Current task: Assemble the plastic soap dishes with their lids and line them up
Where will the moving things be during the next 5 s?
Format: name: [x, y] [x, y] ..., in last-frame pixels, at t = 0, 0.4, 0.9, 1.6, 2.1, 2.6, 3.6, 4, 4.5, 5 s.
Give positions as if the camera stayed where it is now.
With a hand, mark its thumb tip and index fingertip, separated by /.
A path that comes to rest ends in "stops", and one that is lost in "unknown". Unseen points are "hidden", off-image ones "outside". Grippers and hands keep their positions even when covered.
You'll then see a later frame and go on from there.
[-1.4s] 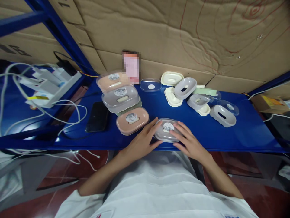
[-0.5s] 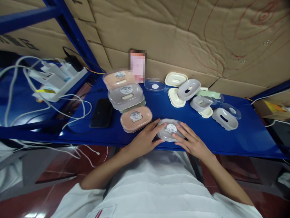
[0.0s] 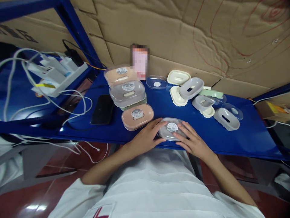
large gray lidded soap dish: [172, 129] [159, 122] [137, 113] stops
clear lid with sticker: [157, 83] [157, 83] [156, 83] [172, 122] [169, 120] [171, 111] [171, 111] [171, 111] [170, 111] [182, 120]
gray slotted soap tray: [192, 88] [192, 88] [192, 88] [192, 88] [186, 100] [184, 133] [173, 130] [170, 133] [169, 133] [172, 132]
cream soap dish base: [178, 96] [178, 96] [178, 96] [178, 96] [178, 96] [178, 96] [175, 142] [174, 144] hidden hidden
left hand: [164, 139]/[167, 123] [152, 136]/[151, 120] [136, 127]/[122, 110] [167, 140]/[173, 129] [165, 137]/[171, 126] [172, 141]/[179, 139] [165, 140]/[170, 138] [164, 143]/[169, 140] [163, 143]/[167, 141] [164, 142]/[168, 132]
right hand: [178, 142]/[174, 134] [170, 135]/[163, 127] [161, 94]/[158, 85] [184, 107]/[181, 105] [194, 113]/[190, 107] [201, 135]/[193, 132] [186, 144]/[177, 141] [175, 150]/[174, 138] [182, 125]/[176, 114] [187, 131]/[185, 121]

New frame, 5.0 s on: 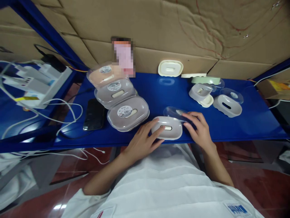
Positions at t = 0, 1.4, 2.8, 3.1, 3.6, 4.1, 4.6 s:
clear lid with sticker: [177, 114] [171, 108] [151, 87] stops
gray slotted soap tray: [167, 128] [171, 110] [151, 90] stops
cream soap dish base: [170, 68] [170, 68] [165, 125] [166, 127] [168, 130] [168, 134] hidden
gray slotted soap tray: [200, 92] [200, 92] [199, 95] [179, 106] [175, 113] [167, 124] [167, 124]
left hand: [162, 138]/[164, 127] [160, 134]/[158, 120] [161, 138]/[164, 134] [159, 138]/[162, 136] [159, 137]/[164, 126] [160, 137]/[164, 129] [160, 136]/[165, 129]
right hand: [183, 124]/[180, 114] [178, 122]/[173, 112] [195, 103]/[195, 96] [193, 116]/[186, 112] [182, 126]/[176, 118] [181, 128]/[175, 121] [203, 98]/[205, 93]

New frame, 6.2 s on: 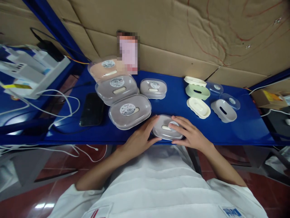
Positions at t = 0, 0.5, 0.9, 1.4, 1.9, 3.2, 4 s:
gray slotted soap tray: [167, 128] [166, 129] [166, 130] [180, 104] [176, 86] stops
clear lid with sticker: [169, 127] [167, 128] [167, 129] [181, 102] [176, 83] stops
green slotted soap tray: [198, 91] [198, 91] [198, 91] [198, 91] [205, 90] [179, 120] [182, 118]
cream soap dish base: [198, 108] [198, 108] [198, 108] [198, 108] [198, 108] [182, 132] [182, 129]
left hand: [160, 138]/[160, 117] [160, 139]/[161, 118] [161, 139]/[162, 118] [158, 136]/[162, 121] [158, 136]/[162, 128] [169, 131]/[171, 126] [169, 129]/[175, 123]
right hand: [172, 142]/[168, 127] [172, 143]/[167, 128] [172, 143]/[169, 128] [179, 114]/[186, 99] [196, 93]/[197, 86] [184, 135]/[183, 121] [185, 130]/[183, 119]

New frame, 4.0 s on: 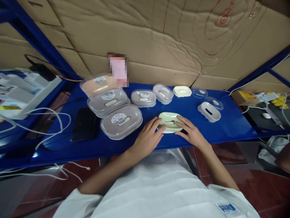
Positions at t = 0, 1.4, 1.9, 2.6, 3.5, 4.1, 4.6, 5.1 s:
green slotted soap tray: [171, 122] [163, 128] [162, 130] [165, 110] stops
clear lid with sticker: [214, 104] hidden [162, 128] [165, 108] stops
cream soap dish base: [182, 91] [182, 91] [182, 91] [182, 91] [163, 132] hidden hidden hidden
gray slotted soap tray: [209, 111] [209, 111] [209, 111] [209, 111] [208, 110] [165, 129] [164, 131] [164, 131]
clear lid with sticker: [200, 93] [200, 93] [200, 93] [200, 93] [200, 93] [200, 93] [198, 93] [189, 123]
left hand: [161, 134]/[166, 128] [156, 138]/[156, 122] [157, 138]/[155, 119] [158, 142]/[162, 134] [158, 142]/[159, 140] [158, 142]/[162, 132] [158, 140]/[160, 133] [158, 142]/[160, 126]

